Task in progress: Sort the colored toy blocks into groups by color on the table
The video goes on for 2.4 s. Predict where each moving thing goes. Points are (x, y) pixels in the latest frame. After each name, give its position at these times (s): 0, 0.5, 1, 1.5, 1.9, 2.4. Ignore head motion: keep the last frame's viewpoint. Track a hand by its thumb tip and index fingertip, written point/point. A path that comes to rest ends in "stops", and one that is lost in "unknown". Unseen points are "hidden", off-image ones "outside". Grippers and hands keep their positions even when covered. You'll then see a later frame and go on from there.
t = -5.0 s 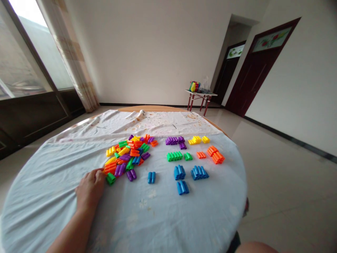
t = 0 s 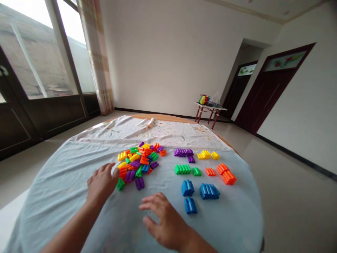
pile of mixed colored blocks: (138, 163) (141, 162) (141, 169) (141, 172) (145, 172) (142, 170)
orange tube block: hidden hidden (150, 186) (151, 199) (152, 197) (152, 207)
left hand: (117, 167)/(115, 163) (149, 157)/(144, 152) (151, 180)/(151, 169) (124, 173)/(123, 167) (131, 167)/(133, 163) unknown
right hand: (147, 218)/(141, 207) (150, 214)/(143, 208) (151, 213)/(143, 209) (156, 207)/(149, 198) (155, 206)/(153, 190) (153, 212)/(148, 204)

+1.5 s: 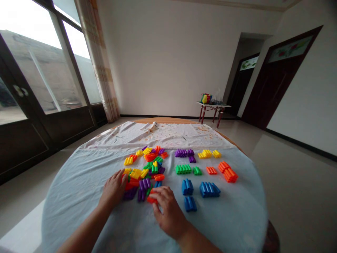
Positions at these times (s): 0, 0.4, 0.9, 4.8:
orange tube block: (152, 199) (153, 197) (154, 206) (224, 163)
left hand: (127, 175)/(126, 170) (134, 169)/(136, 166) unknown
right hand: (156, 205)/(149, 198) (156, 205)/(154, 190) (154, 211)/(149, 204) (226, 158)/(227, 159)

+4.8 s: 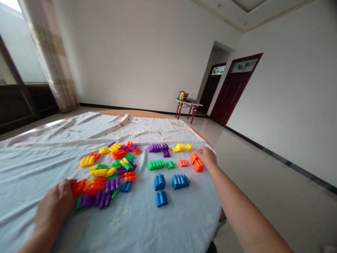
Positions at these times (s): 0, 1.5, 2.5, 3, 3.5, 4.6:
orange tube block: (130, 176) (124, 213) (194, 163) (198, 163) (196, 165) (199, 163)
purple tube block: (113, 185) (113, 185) (113, 185) (113, 185) (113, 185) (109, 196)
right hand: (196, 152)/(197, 153) (127, 208)/(123, 205) (193, 159)/(192, 158) (204, 161)/(202, 161) (194, 155)/(193, 155) (108, 206)/(111, 195)

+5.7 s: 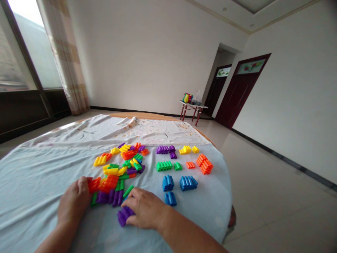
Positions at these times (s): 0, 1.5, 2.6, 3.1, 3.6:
purple tube block: (125, 215) (166, 147) (162, 146) (162, 146) (166, 146)
right hand: (123, 226)/(121, 209) (170, 147)/(167, 145) (172, 140)/(168, 139) (135, 173)/(129, 173) (168, 147)/(164, 144)

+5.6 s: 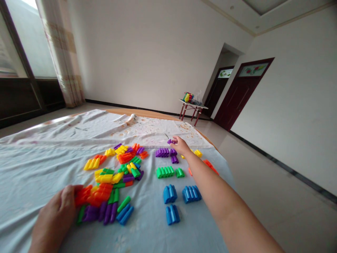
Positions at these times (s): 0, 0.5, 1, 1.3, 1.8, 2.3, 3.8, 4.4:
purple tube block: (172, 141) (162, 147) (161, 151) stops
purple tube block: (92, 213) (92, 213) (92, 213) (92, 213) (97, 213) outside (168, 149) (162, 156)
right hand: (171, 144)/(171, 137) (164, 152)/(159, 145) (166, 146)/(162, 141) (127, 188)/(120, 183) (92, 225)/(89, 215) outside/(104, 247) (171, 152)/(166, 146) (162, 165)/(156, 161)

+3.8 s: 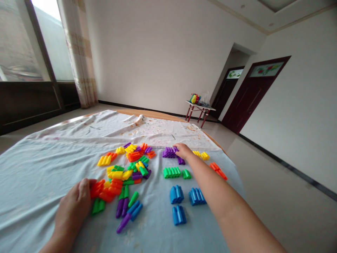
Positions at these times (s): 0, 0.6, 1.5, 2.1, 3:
purple tube block: (174, 150) (169, 156) (169, 149) stops
right hand: (177, 152)/(172, 147) (169, 165)/(163, 161) (171, 152)/(166, 147) (153, 168)/(147, 163) (130, 184)/(133, 169)

